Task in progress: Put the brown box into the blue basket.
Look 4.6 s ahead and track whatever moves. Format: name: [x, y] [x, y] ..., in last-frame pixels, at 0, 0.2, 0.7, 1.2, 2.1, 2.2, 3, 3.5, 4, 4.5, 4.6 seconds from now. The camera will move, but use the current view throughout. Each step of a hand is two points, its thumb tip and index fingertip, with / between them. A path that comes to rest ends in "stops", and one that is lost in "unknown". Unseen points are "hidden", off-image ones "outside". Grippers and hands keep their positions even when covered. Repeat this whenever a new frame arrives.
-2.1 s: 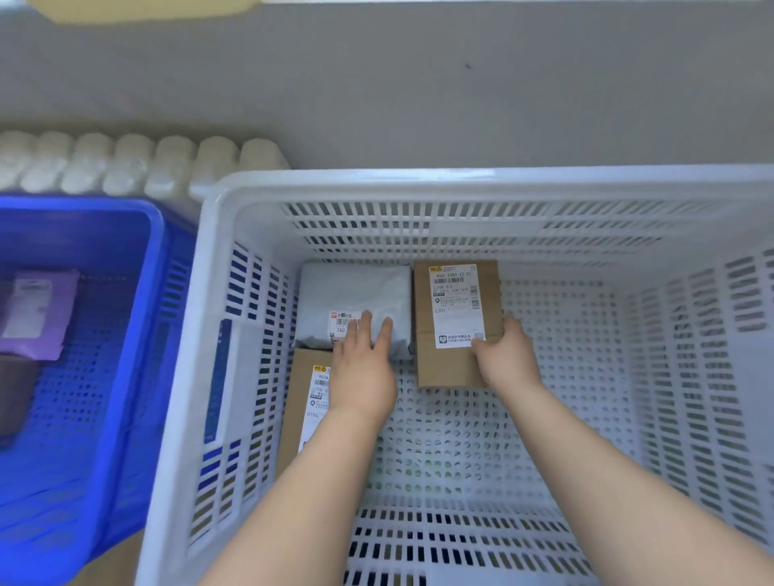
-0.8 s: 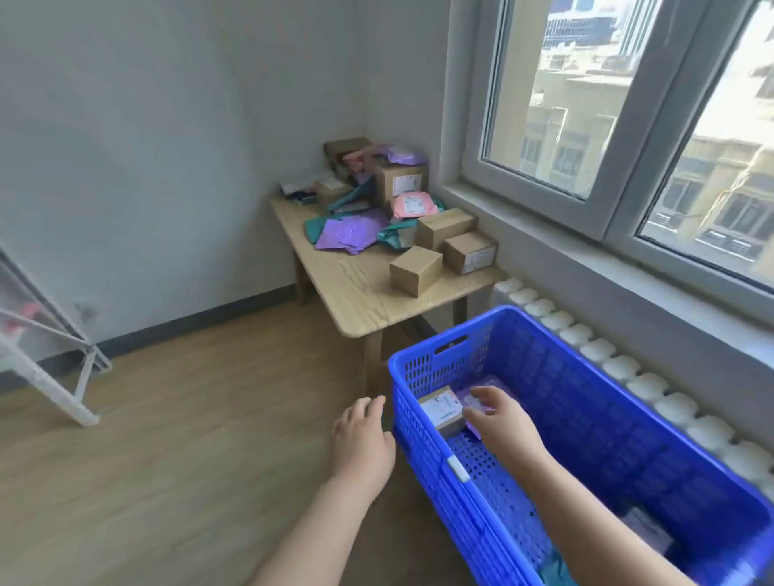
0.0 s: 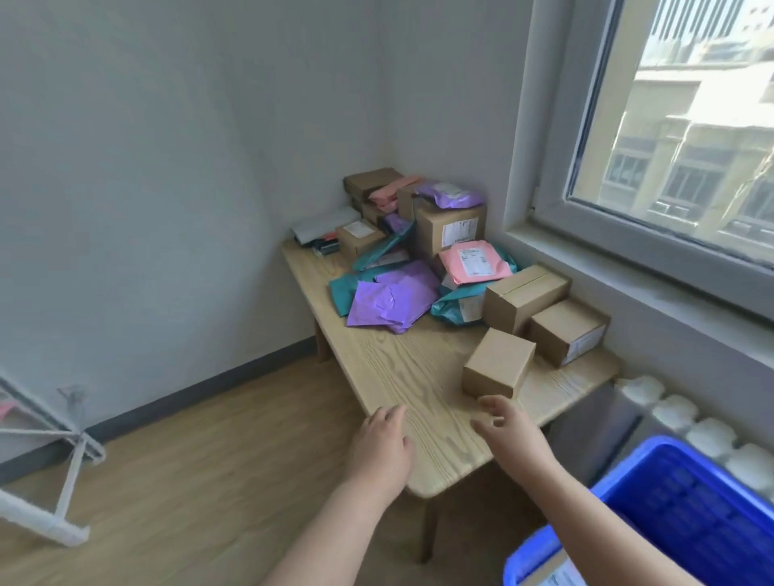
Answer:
small brown cardboard box: [498, 365] [498, 365] [498, 365] [501, 368] [508, 335] [508, 331] [497, 326] [488, 328] [501, 345] [611, 455] [648, 503]
left hand: [408, 428]/[403, 393] [402, 392]/[404, 368] [446, 338]/[457, 328] [476, 351]/[474, 336] [480, 317]/[489, 300] [482, 313]/[487, 295] [482, 292]/[487, 308] [473, 289]/[487, 302] [494, 312]/[497, 323] [604, 409]/[599, 425] [639, 458]/[636, 479]
right hand: [471, 417]/[478, 397] [450, 383]/[460, 369] [476, 351]/[494, 345] [506, 361]/[532, 360] [482, 311]/[516, 346] [482, 307]/[514, 337] [507, 311]/[509, 319] [482, 312]/[511, 314] [500, 328]/[515, 333] [603, 456]/[616, 472] [648, 510]/[658, 525]

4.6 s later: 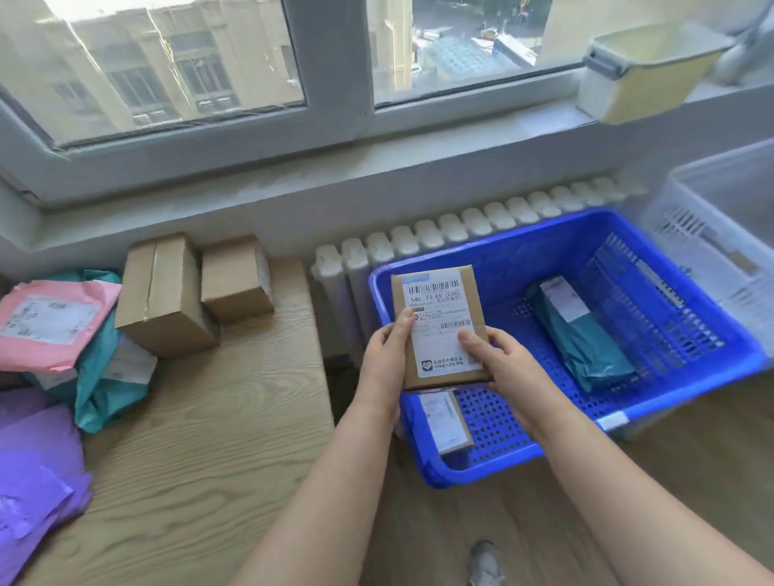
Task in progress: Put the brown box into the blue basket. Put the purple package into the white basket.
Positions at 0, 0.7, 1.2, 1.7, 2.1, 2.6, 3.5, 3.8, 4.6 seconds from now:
small brown cardboard box: [440, 327] [482, 357] [492, 368] [484, 402] [489, 415] [492, 421] [496, 418] stops
left hand: [419, 312]/[422, 324] [452, 355]/[464, 362] [476, 370]/[480, 375] [443, 420]/[432, 395] [442, 420]/[435, 385] [442, 415]/[438, 393] [447, 422]/[441, 395] [461, 396]/[458, 375] [289, 465]/[279, 422]
right hand: [459, 335]/[459, 332] [491, 352]/[494, 353] [494, 377]/[496, 375] [494, 404]/[498, 400] [499, 414]/[499, 415] [503, 419]/[500, 383] [502, 408]/[496, 382] [506, 391]/[504, 380] [374, 370]/[358, 362]

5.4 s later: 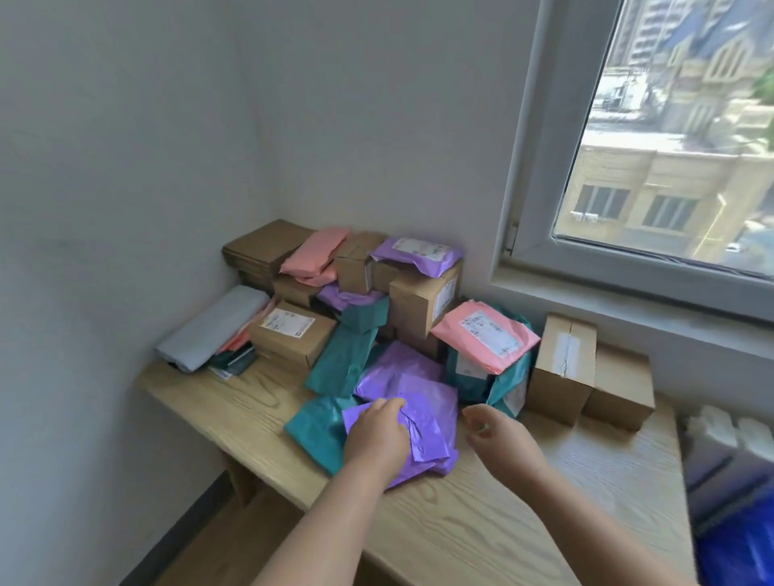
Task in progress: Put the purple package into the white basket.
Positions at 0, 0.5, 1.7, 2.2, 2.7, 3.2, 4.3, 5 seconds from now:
plump purple package: [417, 253] [417, 253] [439, 335] [427, 336] [426, 343] [427, 341] [489, 426] outside
left hand: [397, 418]/[402, 393] [382, 313]/[389, 303] [407, 263]/[425, 295] [408, 297]/[412, 303] [399, 295]/[410, 310] [399, 294]/[413, 309] [480, 371]/[489, 388] outside
right hand: [471, 432]/[463, 413] [434, 280]/[442, 277] [462, 288]/[457, 284] [436, 311]/[432, 316] [430, 331]/[431, 330] [428, 328]/[429, 327] [483, 420]/[489, 414] outside

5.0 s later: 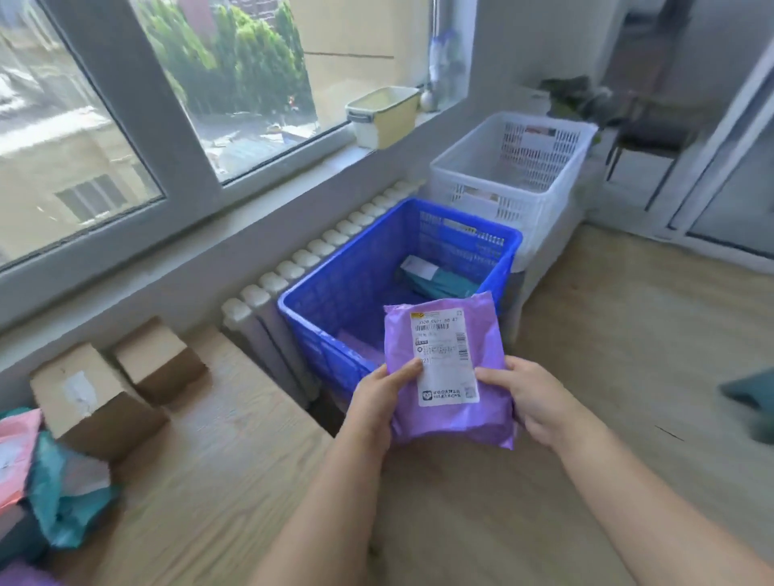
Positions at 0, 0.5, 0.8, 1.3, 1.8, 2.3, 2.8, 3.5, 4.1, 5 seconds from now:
plump purple package: [447, 369] [572, 267] [602, 208] [589, 162] [534, 148] [530, 181] [523, 209] [519, 224] [525, 206] hidden
left hand: [423, 368]/[424, 367] [551, 264]/[551, 273] [583, 209]/[580, 217] [577, 168]/[568, 175] [519, 163]/[522, 160] [522, 189]/[523, 190] [519, 212]/[520, 217] [524, 229]/[514, 229] [512, 200]/[500, 197] [510, 236]/[482, 233]
right hand: [471, 375]/[463, 368] [595, 280]/[588, 278] [624, 223]/[619, 221] [606, 166]/[603, 165] [539, 147]/[538, 149] [535, 183]/[534, 185] [534, 214]/[532, 209] [530, 222]/[519, 227] [521, 193]/[517, 198] [483, 201]/[458, 202]

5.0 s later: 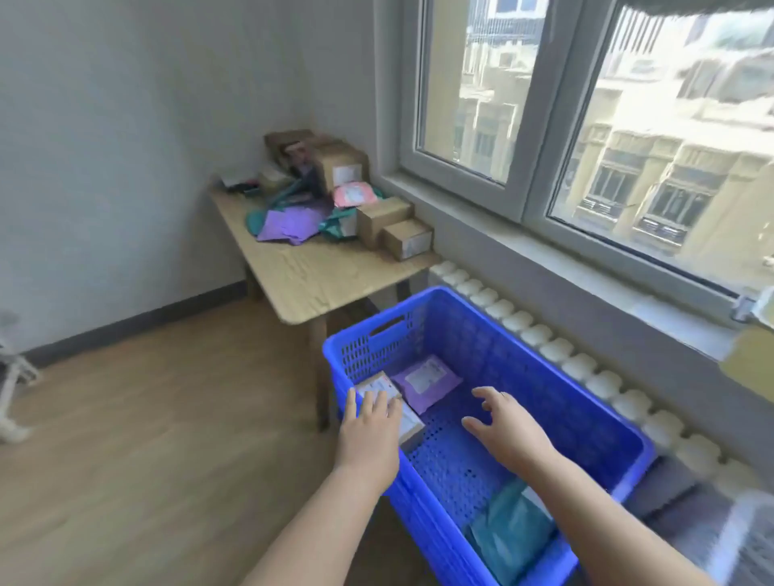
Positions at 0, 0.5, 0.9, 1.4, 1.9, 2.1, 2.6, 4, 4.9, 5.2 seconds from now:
flat glossy purple package: [285, 226] [285, 226] [285, 226] [285, 226] [285, 226] [285, 226] [280, 230] [286, 194] [284, 217] [289, 217]
left hand: [384, 426]/[393, 385] [223, 333]/[230, 305] [217, 272]/[222, 252] [211, 221]/[217, 209] [235, 214]/[248, 207] [248, 214]/[261, 207] [261, 226]/[270, 226] [275, 184]/[280, 187] [280, 194]/[279, 193] [283, 189]/[288, 199]
right hand: [463, 414]/[473, 386] [283, 322]/[299, 302] [264, 261]/[277, 250] [242, 218]/[253, 213] [259, 217]/[273, 215] [272, 216]/[285, 214] [281, 228]/[301, 230] [281, 191]/[291, 199] [284, 199]/[290, 205] [279, 203]/[283, 204]

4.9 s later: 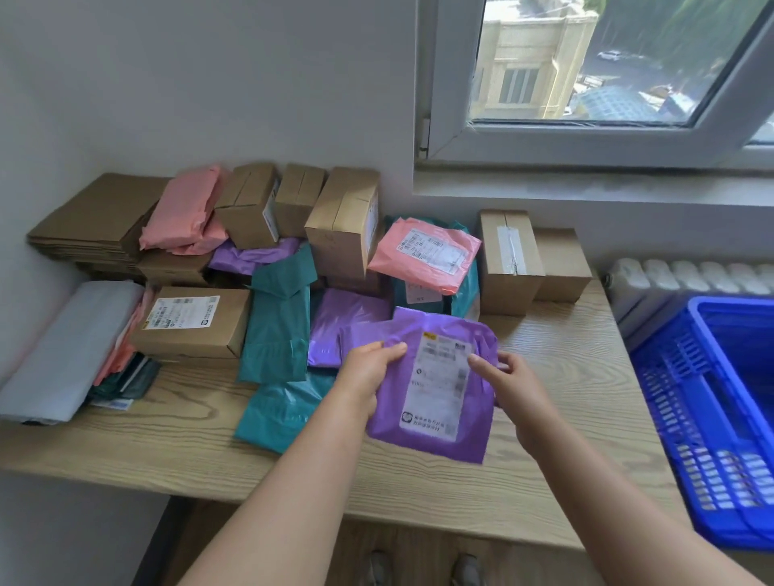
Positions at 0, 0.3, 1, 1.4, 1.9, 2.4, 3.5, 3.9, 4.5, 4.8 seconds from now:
flat glossy purple package: [435, 383] [442, 374] [505, 420] [501, 428] [510, 437] stops
light purple package: [365, 336] [365, 336] [365, 336] [365, 336] [365, 336] [376, 355] [412, 417] [423, 366] [424, 350] [434, 359]
left hand: [406, 351]/[409, 351] [402, 335]/[408, 343] [459, 414]/[462, 386] [473, 450]/[488, 416] [384, 395]/[378, 355] [366, 398]/[351, 367] [410, 403]/[406, 399] [394, 372]/[343, 343] [402, 351]/[401, 341] [402, 341]/[414, 342]
right hand: [466, 359]/[471, 359] [468, 374]/[459, 368] [526, 417]/[526, 410] [526, 453]/[527, 409] [474, 397]/[471, 387] [424, 409]/[412, 370] [431, 363]/[445, 341] [456, 355]/[453, 350] [468, 333]/[464, 337] [464, 353]/[456, 346]

